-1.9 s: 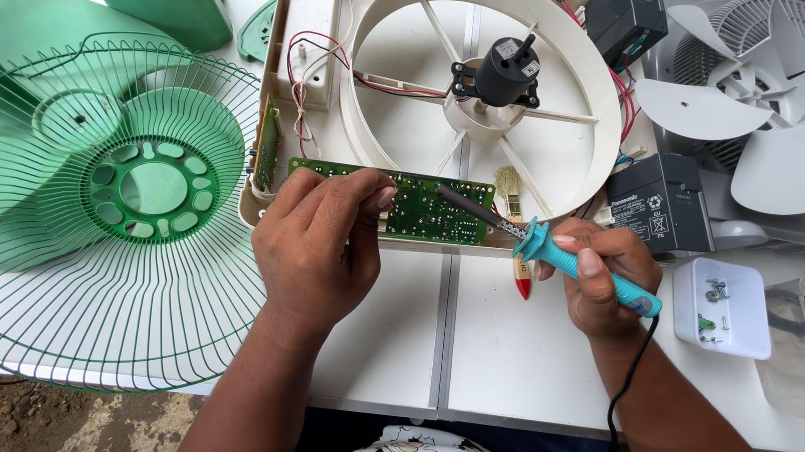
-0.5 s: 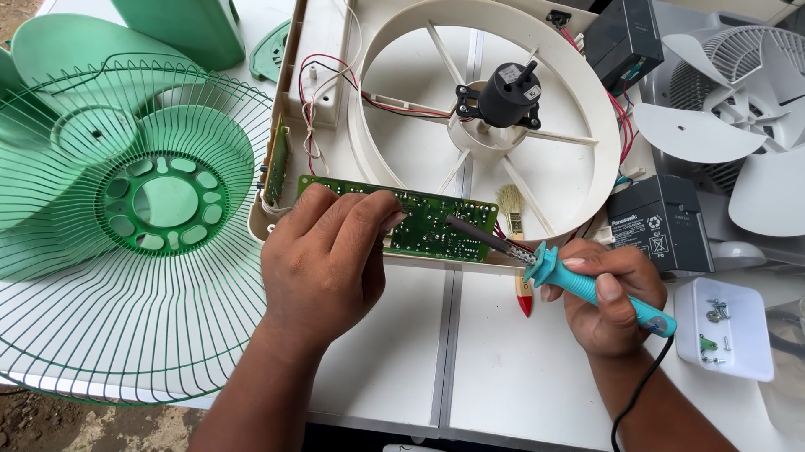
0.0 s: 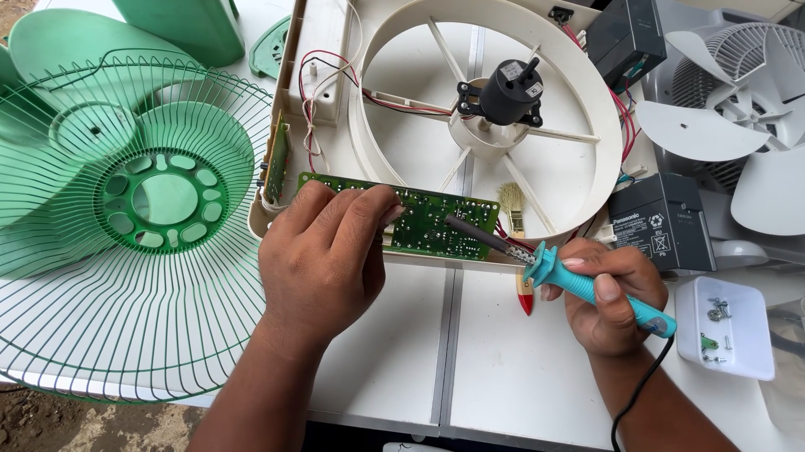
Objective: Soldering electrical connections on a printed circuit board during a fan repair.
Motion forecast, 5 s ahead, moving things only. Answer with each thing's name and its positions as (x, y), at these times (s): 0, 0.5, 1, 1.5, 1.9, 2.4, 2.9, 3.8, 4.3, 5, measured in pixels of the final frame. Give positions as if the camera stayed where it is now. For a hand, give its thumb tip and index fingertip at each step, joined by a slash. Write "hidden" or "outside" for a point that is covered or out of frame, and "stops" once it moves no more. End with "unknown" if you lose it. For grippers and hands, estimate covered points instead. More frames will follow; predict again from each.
soldering iron with turquoise handle: (548, 267) (548, 267) (545, 265) (539, 268) (539, 266) (539, 266) (539, 267) (528, 262) stops
left hand: (384, 199)/(388, 202) (380, 197)/(390, 201) (384, 199)/(389, 201) (385, 201)/(389, 203) (386, 201)/(391, 203) (379, 198)/(387, 200) (364, 192)/(371, 198) (375, 196)/(378, 196) (372, 191)/(376, 196) (358, 195)/(366, 194)
right hand: (600, 283)/(576, 270) (600, 280)/(575, 269) (598, 282)/(570, 269) (590, 286)/(566, 273) (582, 286)/(561, 271) (581, 286)/(562, 271) (587, 285)/(566, 273) (579, 293)/(555, 264) (570, 287)/(550, 265) (568, 290)/(550, 267)

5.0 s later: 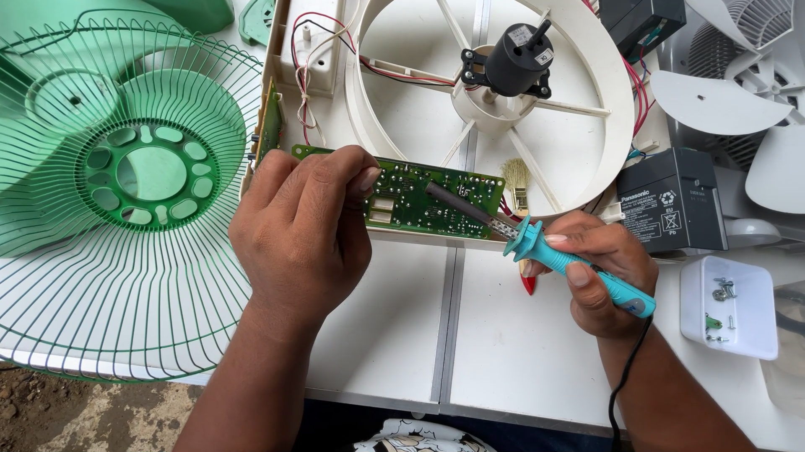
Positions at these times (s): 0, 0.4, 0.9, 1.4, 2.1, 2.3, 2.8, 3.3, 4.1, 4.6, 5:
soldering iron with turquoise handle: (531, 241) (542, 228) (537, 224) (528, 228) (535, 231) (533, 233) (528, 233) (525, 234) (563, 224) stops
thin solder wire: (395, 171) (399, 163) (403, 169) (390, 161) (385, 159) (387, 160) (391, 159) (398, 155) (421, 158) (472, 215) (460, 180)
left hand: (355, 167)/(363, 166) (363, 160)/(370, 162) (366, 165)/(377, 170) (357, 156)/(361, 159) (346, 154)/(353, 158) (349, 153)/(355, 163) (353, 158)/(363, 165) (386, 171)/(391, 176) (392, 179)/(398, 162) (453, 217)/(451, 209) (446, 197)/(444, 183)
right hand: (575, 269)/(557, 245) (604, 278)/(573, 231) (585, 278)/(567, 227) (569, 279)/(555, 230) (586, 268)/(565, 232) (583, 268)/(563, 234) (578, 275)/(551, 230) (572, 275)/(553, 234) (625, 251)/(595, 228) (629, 259)/(592, 222) (624, 257)/(593, 222)

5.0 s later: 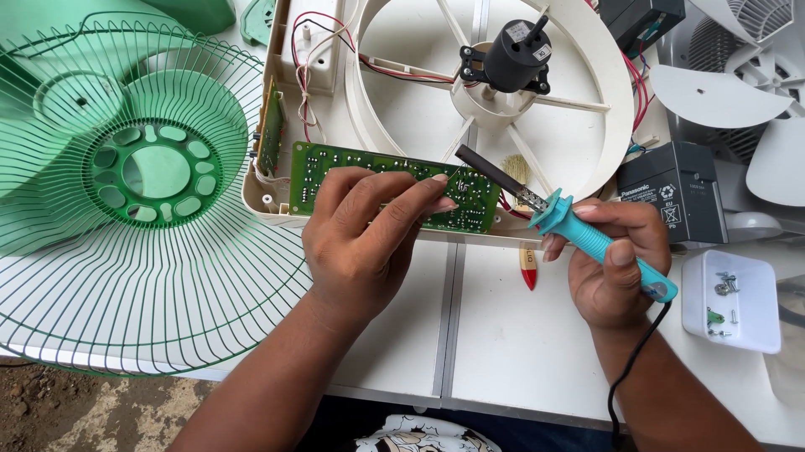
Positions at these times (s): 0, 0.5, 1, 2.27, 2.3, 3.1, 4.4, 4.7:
soldering iron with turquoise handle: (557, 215) (560, 214) (560, 217) (558, 221) (558, 221) (552, 233) (610, 204) (609, 220)
thin solder wire: (457, 175) (461, 182) (453, 182) (438, 157) (438, 157) (438, 163) (467, 195) (521, 242)
left hand: (444, 191)/(441, 177) (437, 193)/(446, 187) (436, 186)/(435, 188) (410, 169)/(410, 161) (411, 168)/(410, 160) (420, 176)/(414, 166) (447, 204)/(438, 192) (502, 262)/(493, 247)
right hand: (621, 250)/(591, 215) (622, 245)/(593, 213) (620, 248)/(593, 218) (621, 251)/(590, 225) (620, 251)/(590, 225) (615, 257)/(580, 235) (673, 291)/(639, 228) (540, 279)/(588, 266)

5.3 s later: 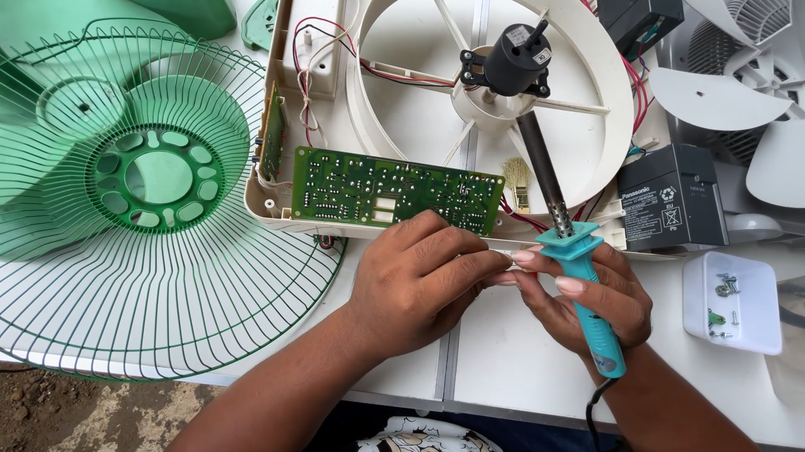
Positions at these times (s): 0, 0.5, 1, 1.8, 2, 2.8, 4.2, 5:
soldering iron with turquoise handle: (572, 249) (551, 247) (567, 231) (533, 270) (557, 268) (566, 231) (569, 289) (645, 242)
thin solder wire: (513, 260) (498, 259) (495, 246) (506, 275) (512, 275) (514, 251) (513, 280) (512, 258)
left hand: (504, 270)/(501, 257) (480, 237)/(481, 233) (460, 216)/(453, 210) (504, 275)/(497, 256) (505, 273)/(497, 257) (498, 271)/(487, 256) (496, 255)/(489, 254) (474, 239)/(470, 236)
right hand: (519, 285)/(561, 284) (507, 282)/(543, 291) (530, 268)/(559, 278) (515, 293)/(531, 306) (504, 290)/(538, 308) (529, 253)/(548, 270) (532, 314)/(555, 335) (582, 286)/(619, 290)

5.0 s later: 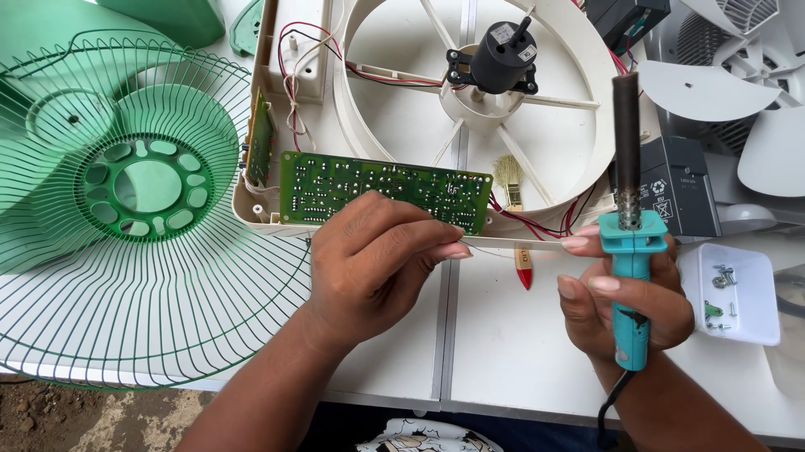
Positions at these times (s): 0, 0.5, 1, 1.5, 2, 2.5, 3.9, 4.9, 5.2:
soldering iron with turquoise handle: (631, 235) (548, 245) (593, 209) (611, 201) (590, 210) (589, 215) (584, 242) stops
thin solder wire: (496, 255) (505, 264) (501, 230) (439, 180) (446, 181) (447, 175) (446, 183) stops
left hand: (457, 237)/(453, 234) (497, 275)/(482, 263) (465, 243)/(457, 235) (411, 188)/(403, 181) (418, 188)/(411, 179) (417, 186)/(410, 177) (417, 190)/(414, 182) stops
right hand: (570, 280)/(606, 283) (513, 272)/(541, 286) (557, 229)/(583, 261) (604, 248)/(610, 227) (629, 252)/(638, 222) (627, 239)/(634, 225) (648, 254)/(634, 245) (655, 256)/(635, 250) (644, 247)/(635, 251)

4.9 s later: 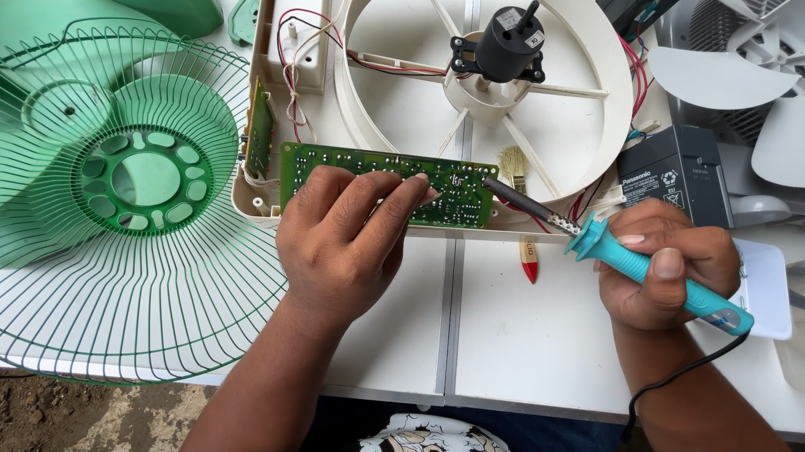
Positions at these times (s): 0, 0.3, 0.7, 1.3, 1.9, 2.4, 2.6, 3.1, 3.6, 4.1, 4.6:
soldering iron with turquoise handle: (592, 239) (592, 238) (677, 202) (518, 223) (580, 206) (553, 197) (553, 128) (520, 154) (519, 153) (528, 151) (527, 151)
thin solder wire: (453, 178) (454, 180) (412, 135) (313, 105) (332, 125) (344, 139) (341, 139) (335, 134) (325, 145) (342, 148) (340, 147)
left hand: (421, 184)/(418, 175) (420, 184)/(418, 180) (348, 158)/(346, 158) (253, 91)/(238, 84) unknown
right hand: (667, 249)/(645, 244) (655, 241)/(646, 245) (720, 303)/(712, 218) (541, 289)/(539, 227) (623, 304)/(622, 206) (701, 186)/(588, 181) (667, 92)/(596, 125) (636, 99)/(568, 148) (612, 91)/(561, 139) (618, 96)/(572, 138) (614, 110)/(567, 141)

